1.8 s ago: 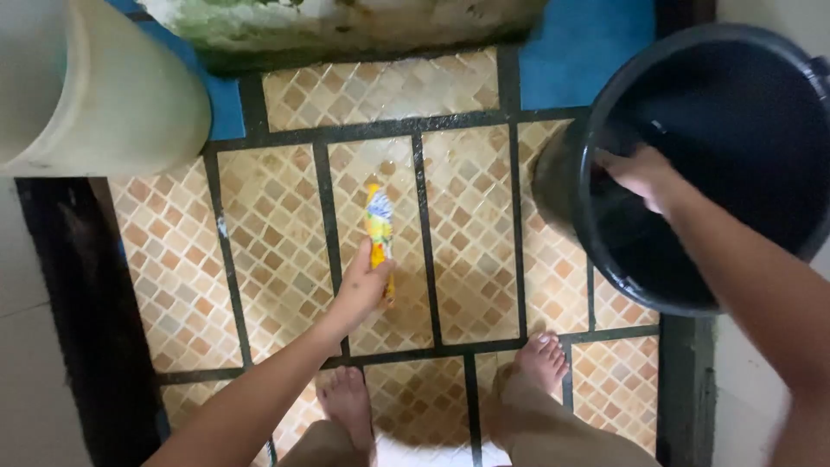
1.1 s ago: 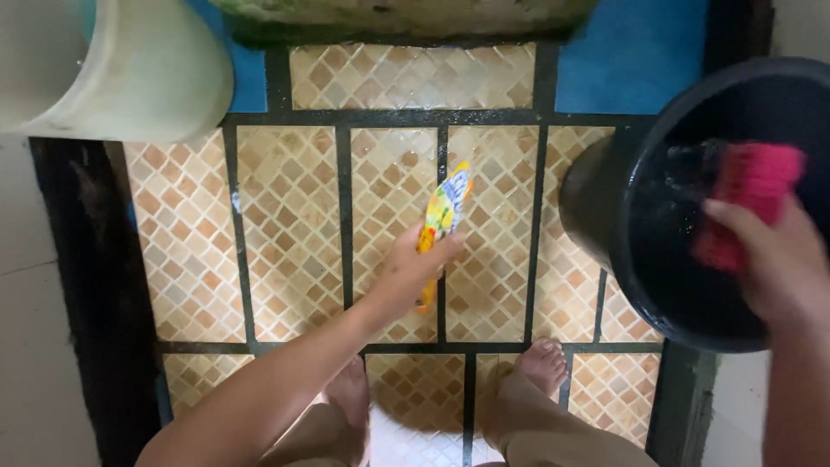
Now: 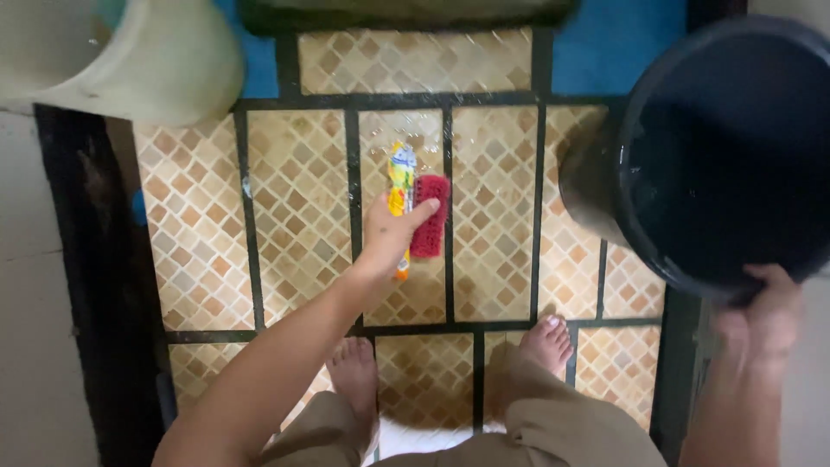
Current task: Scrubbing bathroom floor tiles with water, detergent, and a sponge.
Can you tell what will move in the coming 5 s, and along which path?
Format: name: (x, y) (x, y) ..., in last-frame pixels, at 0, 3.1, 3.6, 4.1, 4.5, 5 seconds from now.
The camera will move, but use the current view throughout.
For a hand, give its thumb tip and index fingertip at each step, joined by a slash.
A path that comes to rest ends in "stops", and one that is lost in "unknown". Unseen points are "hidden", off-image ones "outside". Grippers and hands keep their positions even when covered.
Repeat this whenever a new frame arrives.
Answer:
yellow-orange detergent packet: (401, 201) (420, 201) (461, 208) (473, 210) (499, 224) (486, 249)
pink-red scrub brush: (431, 215) (438, 224) (479, 231) (536, 234) stops
large black bucket: (720, 162) hidden (609, 113) stops
left hand: (435, 200)/(416, 193) (453, 214)/(438, 202) (479, 210)/(466, 209) (461, 228)/(471, 223) (488, 231)/(478, 233) (492, 207)/(498, 228)

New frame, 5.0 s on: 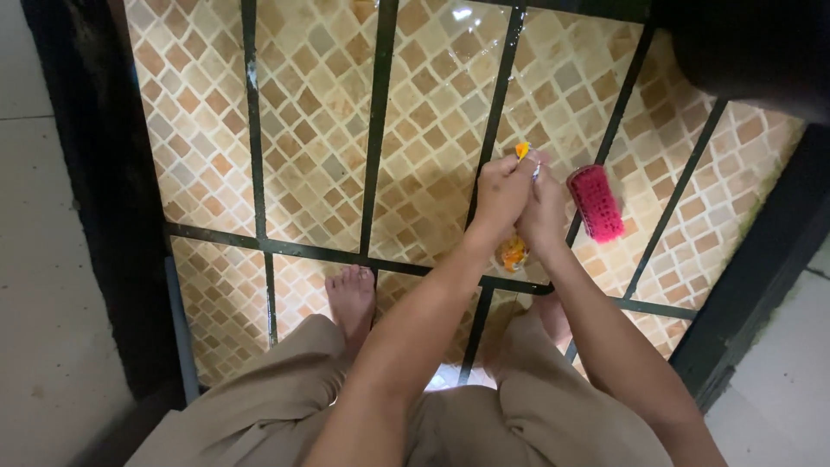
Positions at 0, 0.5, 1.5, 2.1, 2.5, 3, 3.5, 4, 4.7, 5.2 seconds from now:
yellow-orange detergent packet: (521, 205) (527, 212) (587, 119) (543, 152) (553, 149) (542, 174) (550, 190) (554, 195) (564, 134) (758, 172)
left hand: (543, 156)/(543, 183) (524, 123)/(542, 137) (544, 149)/(525, 147) (544, 132)/(553, 152) (556, 130)/(564, 165) (539, 126)/(555, 132) (560, 141)/(556, 151) (556, 144)/(555, 154) (590, 107)/(565, 106) (536, 79)/(537, 60)
right hand: (520, 171)/(517, 181) (510, 165)/(507, 157) (577, 152)/(571, 142) (530, 190)/(528, 193) (527, 189)/(531, 202) (559, 130)/(565, 123) (538, 143)/(528, 134) (538, 128)/(522, 147) (533, 166)/(528, 167) (626, 202)/(695, 177)

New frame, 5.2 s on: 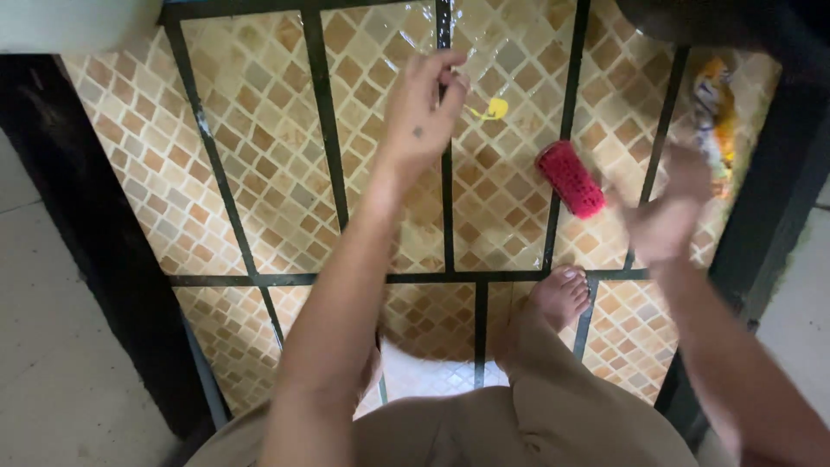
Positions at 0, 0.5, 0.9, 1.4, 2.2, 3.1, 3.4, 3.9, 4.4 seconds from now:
pink-red scrub brush: (571, 179) (539, 183) (508, 90) (507, 111) (489, 20) (495, 85) hidden hidden hidden
left hand: (462, 82)/(462, 62) (504, 170)/(507, 123) (491, 102)/(492, 101) (455, 131)/(462, 94) (473, 58)/(475, 2) (488, 100)/(487, 75) (485, 139)/(480, 111) (483, 155)/(481, 127) outside
right hand: (595, 181)/(659, 143) (531, 214)/(536, 168) (510, 89)/(527, 64) (496, 139)/(507, 82) (469, 50)/(483, 37) (497, 79)/(496, 85) (491, 106)/(498, 121) (489, 127)/(496, 135) unknown

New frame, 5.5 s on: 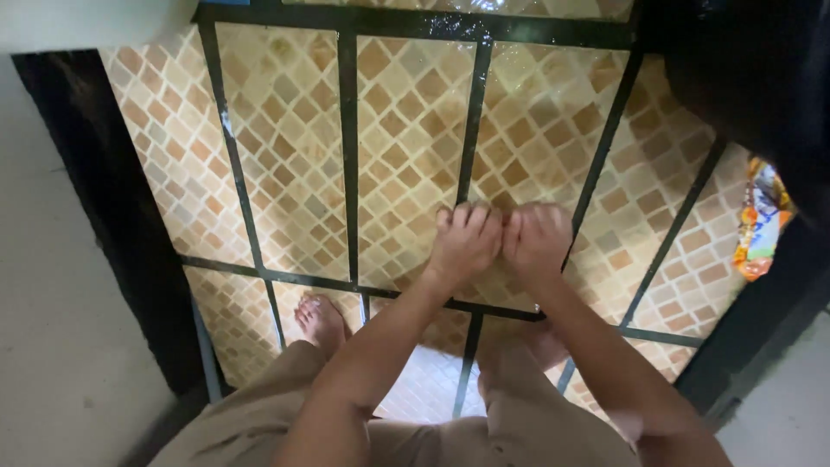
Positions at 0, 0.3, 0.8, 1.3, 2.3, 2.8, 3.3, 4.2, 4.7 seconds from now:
left hand: (497, 223)/(497, 201) (496, 61)/(482, 39) (454, 157)/(453, 143) (496, 247)/(501, 227) (555, 80)/(551, 63) (522, 161)/(513, 146) (522, 241)/(509, 229) (564, 164)/(554, 139) (521, 231)/(514, 218)
right hand: (507, 203)/(515, 217) (501, 37)/(512, 58) (474, 139)/(480, 156) (515, 235)/(517, 240) (593, 60)/(582, 78) (530, 142)/(537, 158) (526, 222)/(530, 230) (568, 145)/(570, 166) (529, 219)/(533, 229)

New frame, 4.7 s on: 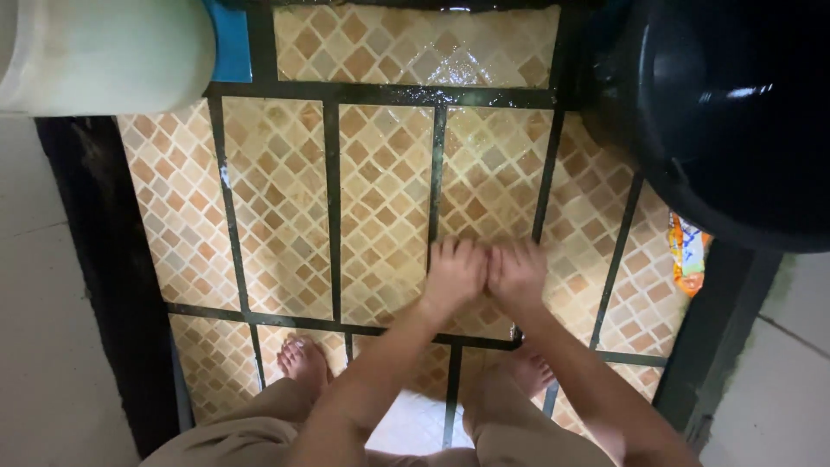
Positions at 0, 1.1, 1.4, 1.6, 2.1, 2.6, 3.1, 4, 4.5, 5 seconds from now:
left hand: (486, 257)/(480, 246) (470, 147)/(462, 140) (454, 270)/(449, 258) (451, 240)/(443, 228) (417, 252)/(412, 238) (379, 153)/(382, 144) (395, 273)/(400, 259) (385, 200)/(380, 192) (379, 259)/(376, 247) (368, 245)/(365, 233)
right hand: (492, 246)/(497, 256) (483, 135)/(484, 143) (455, 261)/(464, 268) (448, 224)/(462, 233) (419, 239)/(433, 251) (383, 146)/(394, 142) (416, 276)/(417, 272) (393, 202)/(400, 197) (389, 259)/(392, 250) (368, 246)/(375, 245)

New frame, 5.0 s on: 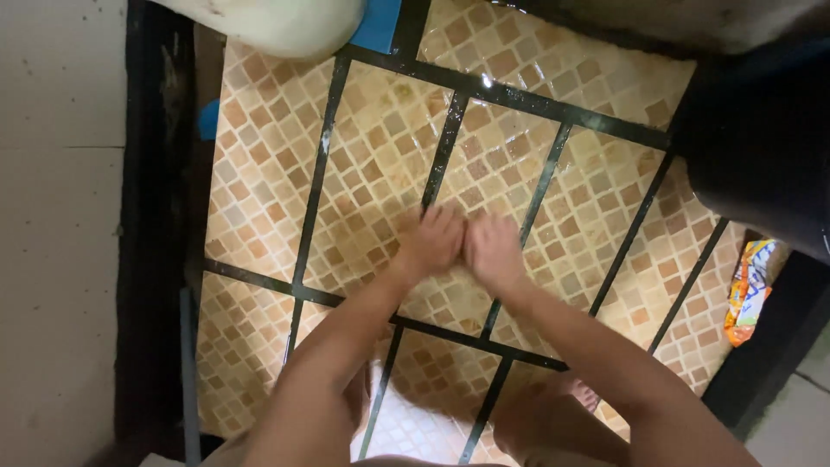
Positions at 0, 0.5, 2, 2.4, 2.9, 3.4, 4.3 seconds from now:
left hand: (465, 227)/(460, 214) (459, 155)/(458, 147) (602, 214)/(597, 205) (587, 244)/(578, 233) (626, 147)/(606, 143) (588, 253)/(576, 245) (602, 180)/(590, 172)
right hand: (464, 228)/(469, 229) (469, 156)/(475, 163) (600, 208)/(602, 215) (580, 239)/(582, 250) (622, 139)/(621, 150) (591, 246)/(590, 255) (618, 176)/(616, 186)

